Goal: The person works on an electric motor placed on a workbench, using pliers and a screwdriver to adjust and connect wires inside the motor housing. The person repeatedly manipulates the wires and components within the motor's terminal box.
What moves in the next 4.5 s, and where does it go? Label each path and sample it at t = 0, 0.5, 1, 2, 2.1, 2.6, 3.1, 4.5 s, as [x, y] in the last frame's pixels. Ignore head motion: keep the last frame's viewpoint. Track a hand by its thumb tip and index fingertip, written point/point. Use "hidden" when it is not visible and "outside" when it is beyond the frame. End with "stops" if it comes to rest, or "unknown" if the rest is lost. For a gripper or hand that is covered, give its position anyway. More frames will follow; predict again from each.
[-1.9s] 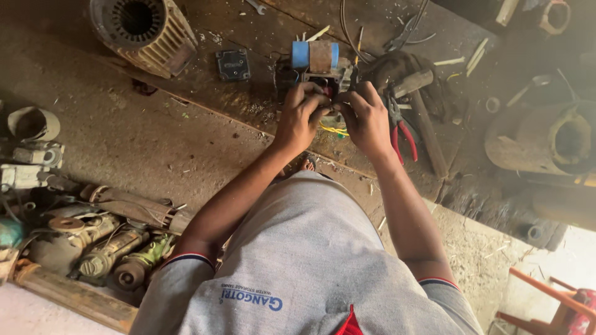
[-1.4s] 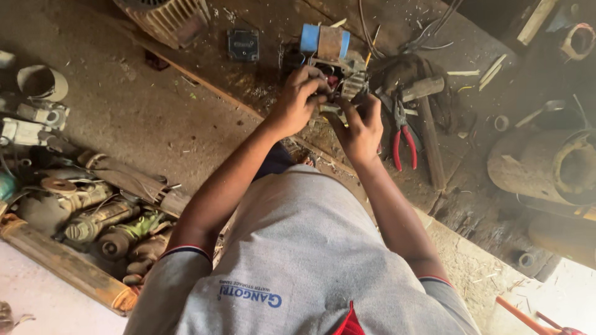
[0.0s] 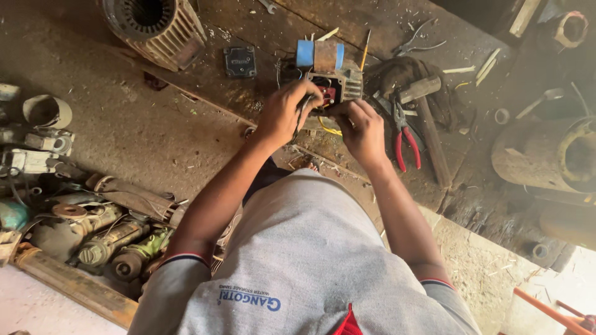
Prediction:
strip of black insulating tape: [301, 116] [305, 74] [319, 62] [324, 102] [324, 101] [325, 107] [325, 139] [322, 63]
left hand: [314, 101]/[315, 95] [296, 40]/[305, 52] [312, 86]/[305, 81] [322, 112]/[321, 103] [321, 115]/[320, 99] [313, 115]/[318, 100] [320, 120]/[319, 106] [315, 77]/[309, 57]
right hand: [333, 114]/[333, 111] [334, 112]/[335, 104] [329, 117]/[324, 101] [334, 108]/[330, 100] [333, 108]/[329, 101] [328, 113]/[327, 106] [325, 165]/[323, 167] [351, 97]/[347, 90]

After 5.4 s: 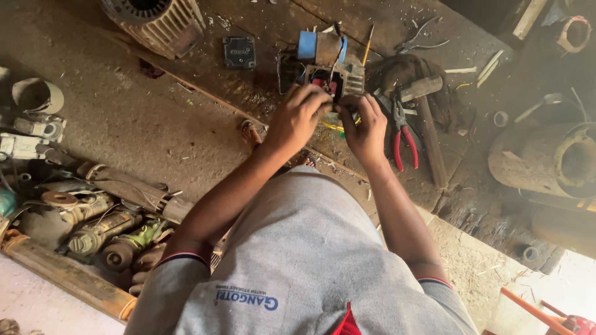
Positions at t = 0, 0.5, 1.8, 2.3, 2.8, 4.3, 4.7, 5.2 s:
strip of black insulating tape: [337, 56] [342, 67] [342, 145] [322, 129] [327, 102] [328, 94] [338, 90] [328, 113]
left hand: [329, 107]/[328, 96] [320, 108]/[325, 102] [324, 111]/[325, 102] [316, 110]/[318, 106] [328, 96]/[320, 89] [322, 111]/[317, 99] [322, 104]/[319, 93] [316, 107]/[316, 100]
right hand: [341, 107]/[343, 102] [331, 113]/[341, 99] [355, 189]/[355, 190] [333, 114]/[332, 106] [332, 123]/[340, 117] [333, 91]/[333, 86] [337, 109]/[341, 102] [323, 117]/[331, 110]

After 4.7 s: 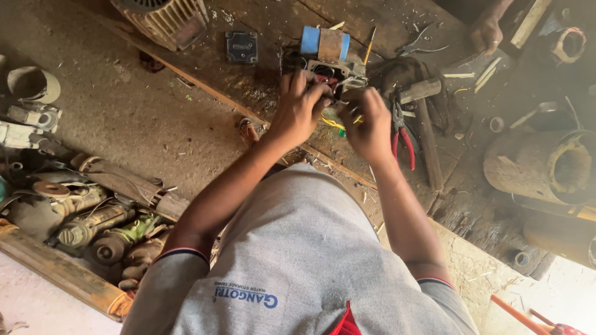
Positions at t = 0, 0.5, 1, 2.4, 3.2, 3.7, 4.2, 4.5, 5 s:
strip of black insulating tape: [343, 88] [331, 111] [335, 123] [352, 75] [332, 116] [343, 121] [343, 211] [345, 190] [347, 160]
motor lead wires with twisted ends: [332, 96] [327, 102] [327, 105] [334, 98] [328, 107] [332, 103] [327, 100] stops
left hand: [325, 102]/[323, 91] [320, 105]/[320, 98] [317, 103]/[323, 94] [330, 108]/[327, 93] [319, 105]/[323, 101] [321, 110]/[327, 102] [332, 111]/[326, 102] [330, 106]/[328, 97] [323, 104]/[319, 94]
right hand: [341, 107]/[346, 100] [327, 115]/[335, 108] [344, 127]/[336, 128] [361, 45]/[366, 40] [337, 120]/[328, 125] [356, 131]/[359, 126] [392, 168]/[397, 158] [393, 161]/[385, 137] [334, 96]/[335, 91]

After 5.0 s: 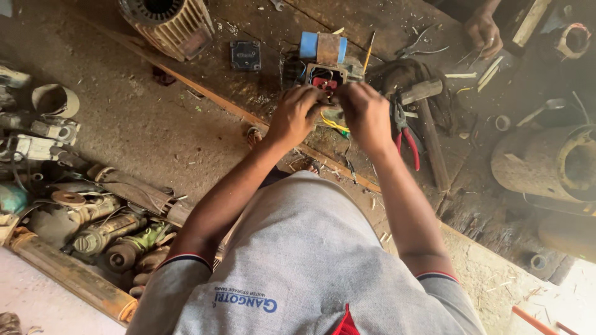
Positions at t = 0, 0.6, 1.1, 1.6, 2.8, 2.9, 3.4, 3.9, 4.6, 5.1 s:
red-handled pliers: [403, 130] [403, 130] [403, 130] [403, 130] [409, 132] [413, 139] [360, 147] [349, 138] [341, 133] [364, 146]
motor lead wires with twisted ends: [331, 100] [333, 101] [331, 105] [329, 96] [336, 102] [334, 107] [334, 116] [333, 115] [336, 109] [341, 105]
left hand: [326, 105]/[322, 95] [329, 106]/[326, 96] [323, 96]/[323, 94] [325, 100]/[327, 89] [340, 102]/[331, 103] [336, 105]/[330, 103] [328, 117]/[326, 110] [319, 120]/[327, 115] [338, 115]/[338, 111] [336, 104]/[339, 99]
right hand: [336, 96]/[337, 91] [356, 95]/[359, 93] [333, 119]/[337, 126] [366, 130]/[371, 123] [401, 141]/[408, 141] [403, 145]/[405, 146] [347, 170]/[357, 171] [342, 170]/[351, 173] [350, 169]/[360, 152] [362, 174]/[366, 168]

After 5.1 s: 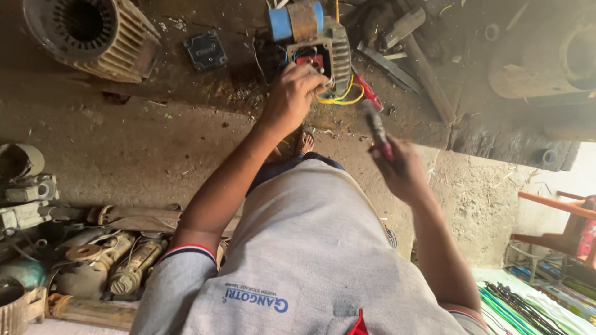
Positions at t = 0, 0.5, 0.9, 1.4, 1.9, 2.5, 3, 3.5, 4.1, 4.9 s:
red-handled pliers: [380, 138] [351, 131] [381, 116] [370, 134] [370, 137] [376, 136] [369, 131] [369, 146] [373, 125] [371, 132]
motor lead wires with twisted ends: [329, 86] [333, 90] [335, 92] [338, 93] [340, 96] [337, 97] [337, 94] [331, 90] [327, 103] [322, 97]
left hand: [322, 86]/[324, 81] [323, 97]/[330, 88] [331, 93]/[329, 88] [338, 95]/[332, 90] [352, 93]/[342, 90] [344, 82]/[331, 82] [346, 84]/[332, 83] [328, 89]/[323, 85] [328, 104]/[327, 98] [320, 104]/[318, 99]
right hand: [373, 150]/[374, 142] [349, 146]/[341, 136] [383, 137]/[385, 112] [367, 153]/[354, 140] [364, 151]/[356, 149] [366, 151]/[369, 125] [361, 147]/[350, 139] [365, 163]/[359, 150] [365, 142]/[369, 119] [368, 145]/[353, 144]

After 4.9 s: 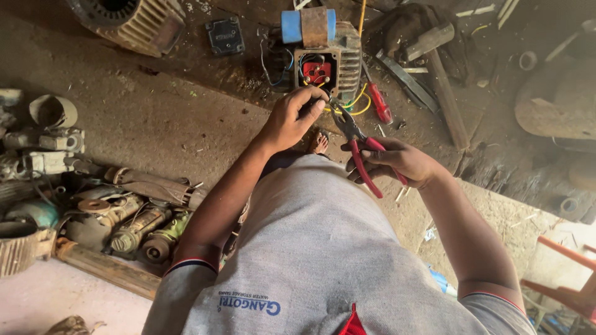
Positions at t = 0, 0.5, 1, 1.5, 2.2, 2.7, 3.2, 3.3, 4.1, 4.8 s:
red-handled pliers: [357, 140] [389, 127] [357, 133] [369, 132] [398, 124] [356, 137] [367, 137] [366, 145] [368, 114] [351, 131]
motor lead wires with twisted ends: [327, 97] [320, 92] [323, 95] [322, 96] [322, 97] [321, 100] [320, 103] [321, 102] [321, 104] [314, 97]
left hand: [323, 103]/[324, 99] [324, 101]/[321, 93] [327, 109]/[321, 95] [331, 115]/[323, 96] [330, 116]/[322, 102] [331, 119]/[321, 100] [332, 121]/[321, 104] [331, 122]/[320, 104] [329, 115]/[322, 104] [327, 113]/[321, 100]
right hand: [367, 153]/[353, 149] [393, 154]/[387, 139] [365, 145]/[348, 146] [375, 146]/[373, 126] [396, 131]/[398, 104] [364, 155]/[350, 150] [373, 148]/[371, 126] [367, 158]/[359, 143] [370, 134]/[370, 111] [358, 145]/[353, 132]

